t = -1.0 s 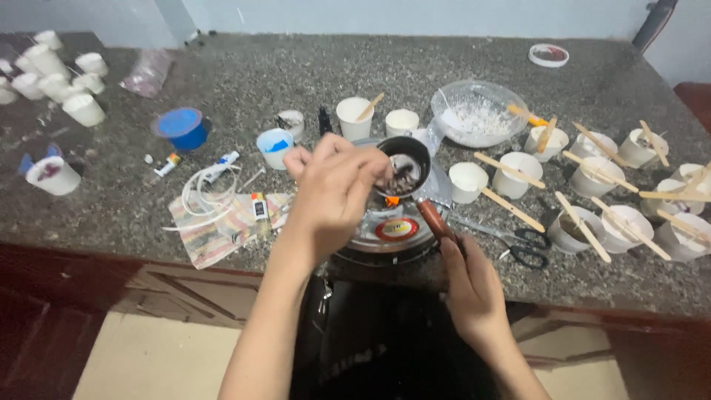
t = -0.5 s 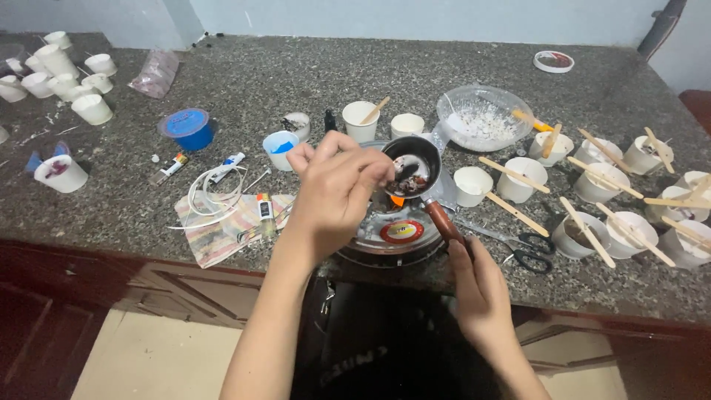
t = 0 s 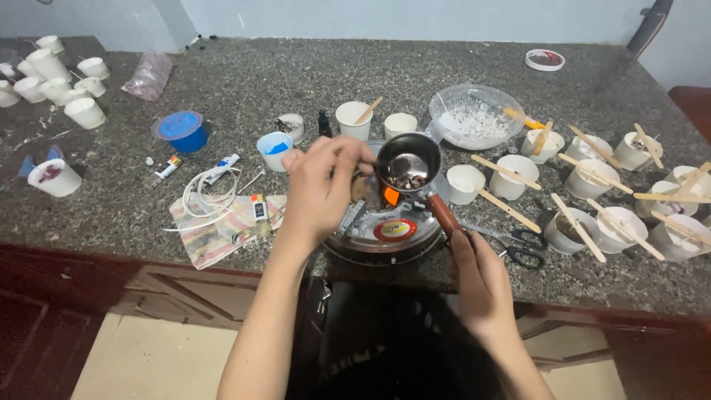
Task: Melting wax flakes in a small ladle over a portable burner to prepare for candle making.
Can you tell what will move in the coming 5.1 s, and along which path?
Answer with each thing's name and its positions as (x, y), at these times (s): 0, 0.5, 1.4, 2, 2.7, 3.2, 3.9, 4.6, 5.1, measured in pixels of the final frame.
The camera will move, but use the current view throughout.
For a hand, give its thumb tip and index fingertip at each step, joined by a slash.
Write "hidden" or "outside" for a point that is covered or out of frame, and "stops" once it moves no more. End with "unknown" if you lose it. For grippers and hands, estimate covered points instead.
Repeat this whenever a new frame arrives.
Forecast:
small metal ladle with wooden handle: (416, 176) (375, 183) (374, 187) (375, 188) (387, 182) stops
metal spoon: (375, 167) (345, 159) (351, 166) (348, 164) (348, 164) (348, 161) (354, 157) (403, 63) (393, 134)
clear plastic bowl of wax flakes: (475, 117) (475, 117) (475, 117) (475, 117) (475, 117) (475, 117) (490, 98) (425, 97) (417, 108)
left hand: (353, 148)/(372, 163) (334, 138)/(347, 155) (342, 148)/(351, 156) (338, 142)/(347, 158) (343, 143)/(352, 160) (329, 144)/(346, 162) (327, 123)/(346, 150) (377, 58)/(391, 64) (390, 121)/(405, 125)
right hand: (458, 237)/(453, 268) (418, 229)/(410, 243) (389, 247)/(413, 250) (396, 220)/(395, 253) (413, 230)/(441, 239) (513, 96)/(537, 123) (531, 93)/(536, 107) (484, 68)/(486, 100) (477, 86)/(486, 119)

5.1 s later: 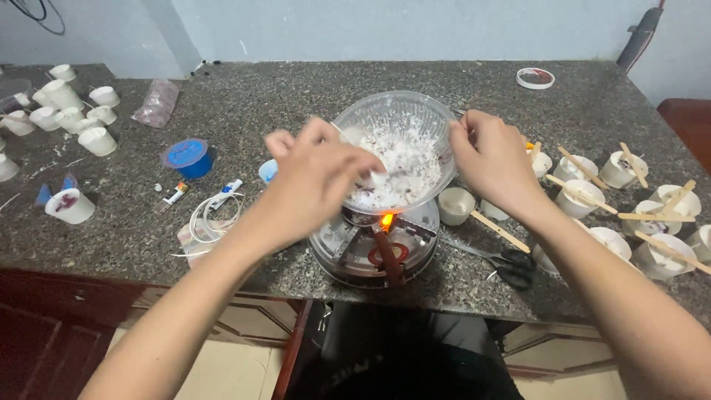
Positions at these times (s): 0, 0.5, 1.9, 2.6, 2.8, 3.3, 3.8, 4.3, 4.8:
metal spoon: (372, 172) (389, 163) (353, 165) (351, 212) (349, 211) (357, 142) (362, 166) (352, 139) (309, 167)
clear plastic bowl of wax flakes: (392, 151) (395, 144) (391, 143) (465, 104) (460, 108) (416, 121) (405, 121) (419, 118) (475, 90)
left hand: (368, 163)/(384, 163) (374, 165)/(376, 173) (312, 160)/(339, 165) (333, 214)/(344, 211) (332, 209)/(347, 209) (313, 127)/(339, 135) (325, 149)/(357, 162) (311, 130)/(341, 134) (266, 159)/(290, 162)
right hand: (453, 121)/(461, 152) (457, 126)/(459, 152) (453, 130)/(456, 153) (542, 90)/(544, 122) (536, 91)/(538, 125) (488, 100)/(488, 137) (472, 105)/(470, 128) (485, 107)/(481, 129) (525, 73)/(523, 95)

